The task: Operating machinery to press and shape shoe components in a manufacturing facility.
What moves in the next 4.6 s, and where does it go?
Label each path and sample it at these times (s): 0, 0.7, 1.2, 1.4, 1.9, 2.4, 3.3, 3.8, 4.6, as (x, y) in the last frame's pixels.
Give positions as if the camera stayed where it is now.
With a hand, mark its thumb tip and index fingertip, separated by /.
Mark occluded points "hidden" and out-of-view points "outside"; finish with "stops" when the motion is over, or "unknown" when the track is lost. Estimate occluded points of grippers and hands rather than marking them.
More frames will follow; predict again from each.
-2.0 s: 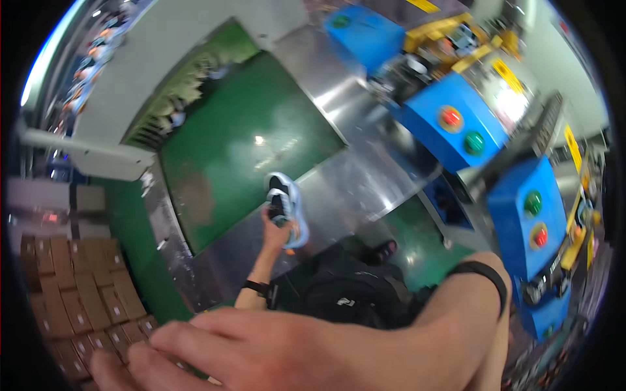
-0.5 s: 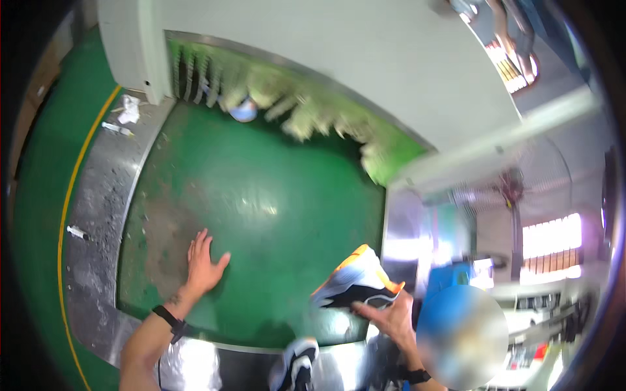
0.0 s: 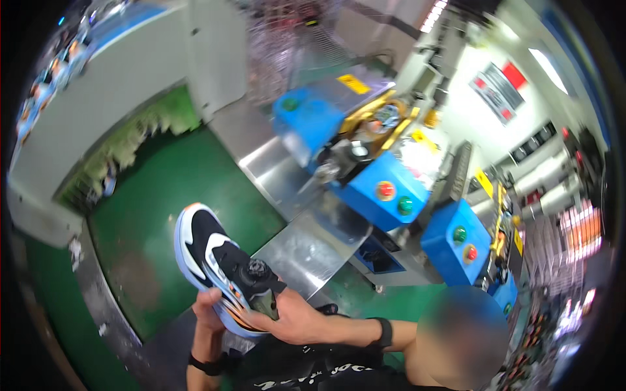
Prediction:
black, white and blue sneaker: (245, 287) (245, 287) (245, 287) (245, 287) (245, 287) (245, 287) (245, 287) (230, 283) hidden
black, white and blue sneaker: (225, 269) (413, 186) (406, 145) (389, 113) (379, 123) (388, 107) stops
black, white and blue sneaker: (385, 119) (398, 114) (382, 99) (310, 107) (246, 188) (267, 201) (208, 308) (198, 303) outside
left hand: (204, 295)/(227, 278) (384, 118)/(366, 100) (371, 94)/(369, 94) (281, 113)/(291, 115) (237, 196)/(227, 199) (242, 210)/(246, 204) (220, 317)/(195, 317) (199, 311)/(193, 307) outside
right hand: (256, 315)/(252, 287) (407, 235)/(403, 240) (410, 169)/(411, 169) (395, 111)/(390, 117) (379, 121)/(393, 123) (387, 177)/(405, 146) (308, 289)/(312, 267) (235, 302)/(237, 287) outside

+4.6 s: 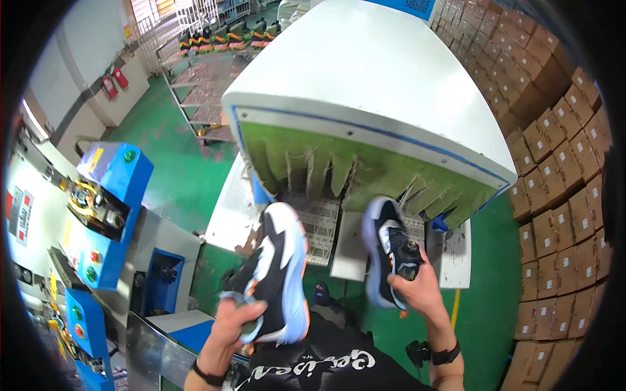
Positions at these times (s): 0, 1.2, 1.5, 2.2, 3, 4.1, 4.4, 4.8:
black, white and blue sneaker: hidden outside outside (155, 361) (123, 189) (99, 188) (101, 190) (103, 193)
black, white and blue sneaker: (87, 183) (87, 183) (87, 183) (87, 183) (87, 183) (116, 280) (160, 322) (159, 326)
left hand: (258, 313)/(253, 276) outside outside outside (97, 230)/(94, 239) (131, 289)/(131, 294) (179, 326)/(185, 327) (167, 339)/(168, 338)
right hand: (385, 274)/(397, 243) outside outside (149, 355)/(151, 348) (130, 177)/(135, 179) (93, 184)/(99, 181) (99, 193)/(102, 184) (104, 197)/(105, 186)

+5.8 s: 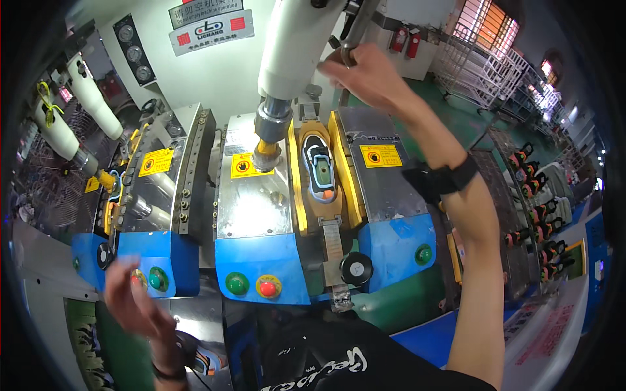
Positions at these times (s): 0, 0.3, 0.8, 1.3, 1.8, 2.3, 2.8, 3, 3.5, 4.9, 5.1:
black, white and blue sneaker: hidden hidden hidden hidden hidden hidden hidden hidden hidden (91, 356) (97, 340)
left hand: (137, 284)/(127, 260) outside outside outside outside (152, 298)/(152, 298) (191, 350)/(195, 351) (199, 351)/(203, 352) (201, 344)/(202, 346) outside outside
right hand: (328, 71)/(340, 79) (323, 62)/(333, 79) (322, 59)/(328, 77) (322, 54)/(327, 68) (317, 51)/(322, 63) (238, 257)/(242, 211) (212, 342)/(194, 311) (228, 352)/(213, 327) (241, 356)/(236, 339) (119, 368)/(112, 366) (93, 337)/(86, 334)

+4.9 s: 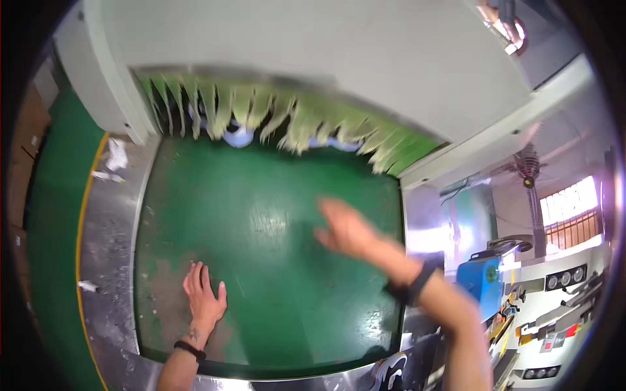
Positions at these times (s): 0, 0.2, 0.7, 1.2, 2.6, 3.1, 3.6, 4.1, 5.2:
black, white and blue sneaker: (504, 308) (504, 308) (504, 308) (504, 308) (491, 279) (408, 316) (445, 349) outside outside
black, white and blue sneaker: (391, 374) (391, 374) (391, 374) (391, 374) (391, 374) (391, 374) (391, 374) (391, 374) outside
black, white and blue sneaker: (335, 143) (327, 139) (383, 338) outside (518, 326) (498, 310) (520, 323) stops
left hand: (221, 287)/(209, 269) (215, 294)/(206, 278) (227, 289)/(207, 275) outside (492, 291)/(479, 278) (410, 331)/(402, 325) (439, 366)/(436, 352) outside outside
right hand: (325, 238)/(322, 209) (334, 131)/(336, 114) (395, 333)/(404, 316) outside (513, 327)/(507, 325) (495, 306)/(499, 311) (470, 380)/(490, 366) outside outside

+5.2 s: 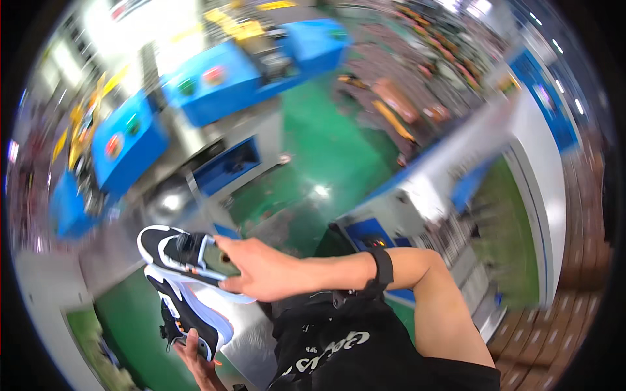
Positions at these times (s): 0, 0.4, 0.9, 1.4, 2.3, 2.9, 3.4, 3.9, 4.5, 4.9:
black, white and blue sneaker: (191, 315) (432, 289) (477, 248) (477, 244) hidden hidden hidden hidden hidden hidden
black, white and blue sneaker: hidden hidden hidden hidden hidden hidden (245, 37) (245, 37) (239, 47) (227, 119)
black, white and blue sneaker: (191, 256) (482, 302) (491, 300) (505, 294) hidden hidden hidden hidden hidden hidden
black, white and blue sneaker: outside outside outside outside outside (180, 330) (132, 324) (312, 43) (344, 43) (257, 27)
left hand: (193, 334)/(176, 318) (397, 310)/(392, 269) (470, 242)/(471, 216) (339, 277)/(346, 264) (211, 383)/(208, 389) (203, 389)/outside (146, 341)/(127, 321) (252, 56)/(225, 57) (244, 35)/(237, 40) (230, 115)/(205, 130)
right hand: (229, 283)/(217, 248) (486, 326)/(490, 309) (502, 297)/(506, 289) (524, 285)/(528, 278) (146, 389)/(134, 387) (179, 323)/(182, 311) (172, 328)/(135, 294) (331, 57)/(326, 60) (360, 50)/(354, 58) (254, 22)/(253, 30)

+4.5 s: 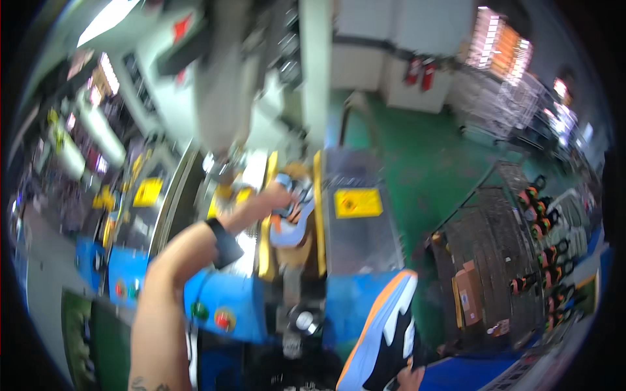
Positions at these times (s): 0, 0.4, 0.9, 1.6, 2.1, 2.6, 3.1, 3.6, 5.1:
black, white and blue sneaker: (291, 210) (204, 348) (197, 379) (197, 360) outside (161, 385) (161, 379) stops
black, white and blue sneaker: (383, 337) (299, 224) (292, 214) (248, 224) (248, 224) hidden hidden hidden hidden
black, white and blue sneaker: hidden hidden hidden hidden hidden (67, 338) (86, 323) (88, 347) hidden
left hand: (298, 202)/(291, 200) (189, 373)/(182, 345) outside (180, 370)/(183, 370) outside outside/(145, 389) outside outside unknown
right hand: (398, 353)/(394, 343) (307, 201)/(306, 208) (296, 211)/(314, 199) (186, 356)/(171, 325) outside outside/(137, 388) (83, 320)/(82, 318) (89, 334)/(86, 332) unknown

